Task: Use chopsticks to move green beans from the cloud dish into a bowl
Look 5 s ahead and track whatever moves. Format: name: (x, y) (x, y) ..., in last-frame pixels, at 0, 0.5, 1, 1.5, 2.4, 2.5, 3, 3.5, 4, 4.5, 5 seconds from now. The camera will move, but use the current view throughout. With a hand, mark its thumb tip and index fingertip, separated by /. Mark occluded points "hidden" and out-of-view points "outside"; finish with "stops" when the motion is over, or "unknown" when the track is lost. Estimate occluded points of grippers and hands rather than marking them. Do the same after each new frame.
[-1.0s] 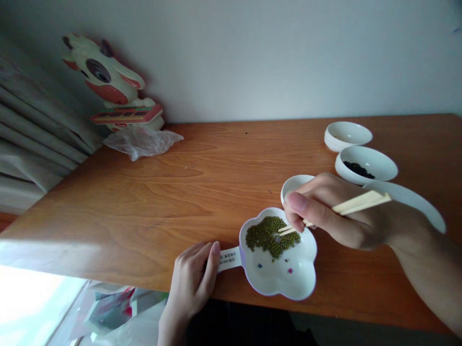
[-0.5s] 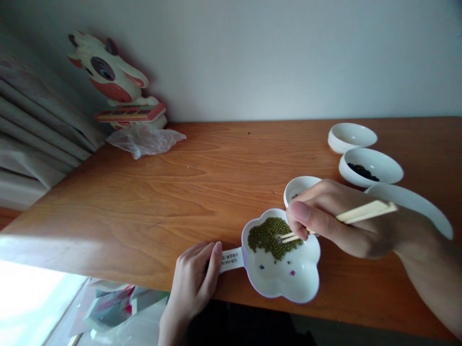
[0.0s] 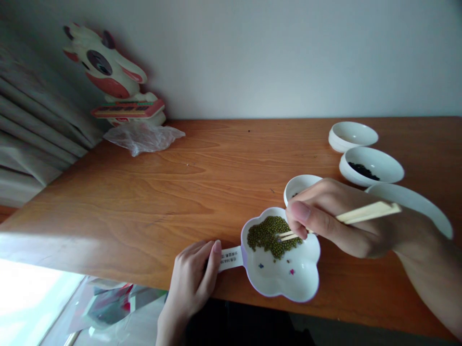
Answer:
pair of wooden chopsticks: (341, 220) (341, 222) (336, 221) (375, 220) (343, 234) (344, 233) (344, 236) (344, 238) (344, 245) (343, 238) (327, 271)
right hand: (292, 213)/(305, 240) (289, 222)/(306, 243) (287, 215)/(305, 242) (367, 192)/(349, 234) (377, 216)/(324, 243) (357, 211)/(324, 243) (394, 215)/(328, 245) (391, 223)/(323, 250) (354, 227)/(319, 253) (366, 229)/(334, 245) (359, 264)/(320, 267)

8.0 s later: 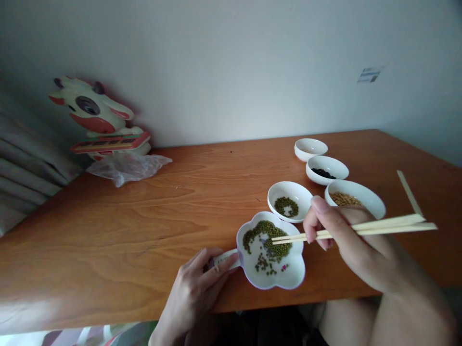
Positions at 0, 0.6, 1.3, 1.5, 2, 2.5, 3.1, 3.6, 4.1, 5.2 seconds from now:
pair of wooden chopsticks: (354, 231) (360, 230) (360, 232) (334, 225) (337, 221) (356, 230) (345, 228) (339, 223) (335, 226) (333, 231)
cloud-shaped dish with handle: (271, 251) (260, 257) (263, 253) (268, 256) (272, 257) stops
left hand: (224, 267)/(238, 256) (204, 250)/(211, 250) (217, 243)/(210, 232) (218, 244)/(213, 233) (227, 244)/(227, 235) (240, 235)/(241, 242) (240, 243)/(231, 257) stops
right hand: (314, 208)/(311, 241) (316, 204)/(314, 239) (314, 207)/(313, 241) (302, 205)/(305, 239) (303, 201)/(302, 229) (321, 208)/(317, 234) (315, 206)/(308, 230) (327, 196)/(309, 227) (329, 202)/(311, 230) (347, 209)/(310, 239)

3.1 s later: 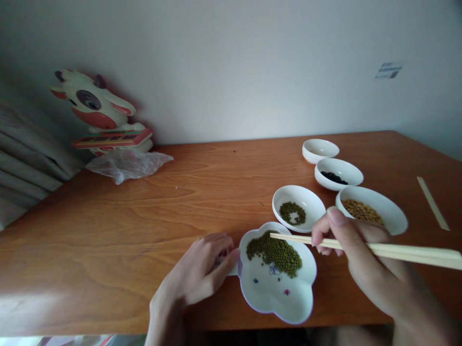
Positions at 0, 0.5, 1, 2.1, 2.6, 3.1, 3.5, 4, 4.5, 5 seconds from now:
pair of wooden chopsticks: (367, 248) (359, 242) (354, 244) (349, 249) (349, 247) (350, 244) (349, 246) (348, 247) (347, 246) hidden
right hand: (329, 219)/(319, 245) (344, 208)/(320, 241) (347, 216)/(322, 245) (369, 225)/(321, 254) (359, 222)/(315, 252) (359, 218)/(315, 248) (355, 219)/(310, 249) (356, 221)/(311, 251) (351, 218)/(310, 249) unknown

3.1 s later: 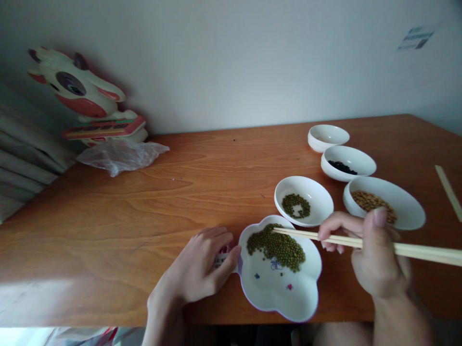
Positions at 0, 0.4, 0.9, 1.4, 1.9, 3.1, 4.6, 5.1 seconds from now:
pair of wooden chopsticks: (363, 243) (362, 245) (360, 246) (359, 245) hidden (337, 254) (335, 254) (335, 251)
right hand: (377, 215)/(321, 245) (372, 216)/(316, 246) (373, 218)/(317, 248) (366, 214)/(316, 246) unknown

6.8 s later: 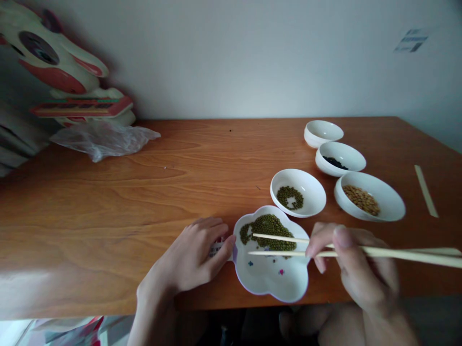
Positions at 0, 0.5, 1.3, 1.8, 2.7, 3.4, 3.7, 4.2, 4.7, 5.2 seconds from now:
pair of wooden chopsticks: (357, 251) (339, 276) (340, 285) (343, 292) (347, 294) (350, 287) (349, 282) (348, 301) (350, 296) (353, 292)
right hand: (336, 236)/(310, 258) (296, 262)/(289, 278) (385, 294)/(314, 281) (351, 284)/(313, 287) (340, 276)/(311, 289) (364, 261)/(317, 274) (325, 263)/(315, 277) (344, 277)/(310, 300) (376, 280)/(315, 288) (378, 266)/(317, 286)

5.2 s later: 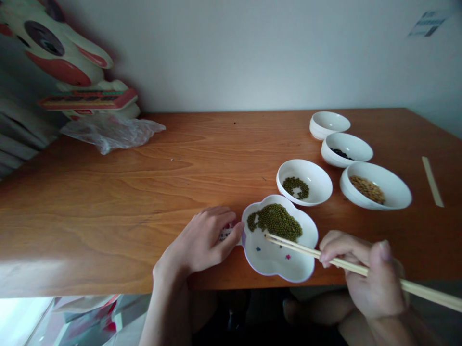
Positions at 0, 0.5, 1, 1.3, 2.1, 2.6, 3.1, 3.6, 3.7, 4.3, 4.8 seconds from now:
pair of wooden chopsticks: (359, 270) (392, 213) (399, 203) (380, 220) (362, 231) (355, 227) (356, 226) (362, 229) (362, 229) (353, 225) (391, 223)
right hand: (386, 245)/(324, 266) outside/(406, 216) (434, 161)/(353, 199) (415, 185)/(358, 228) (351, 205)/(315, 240) (345, 197)/(310, 235) (348, 197)/(312, 238) (350, 197)/(314, 239) (349, 197)/(314, 237) (347, 195)/(308, 235) (420, 185)/(342, 226)

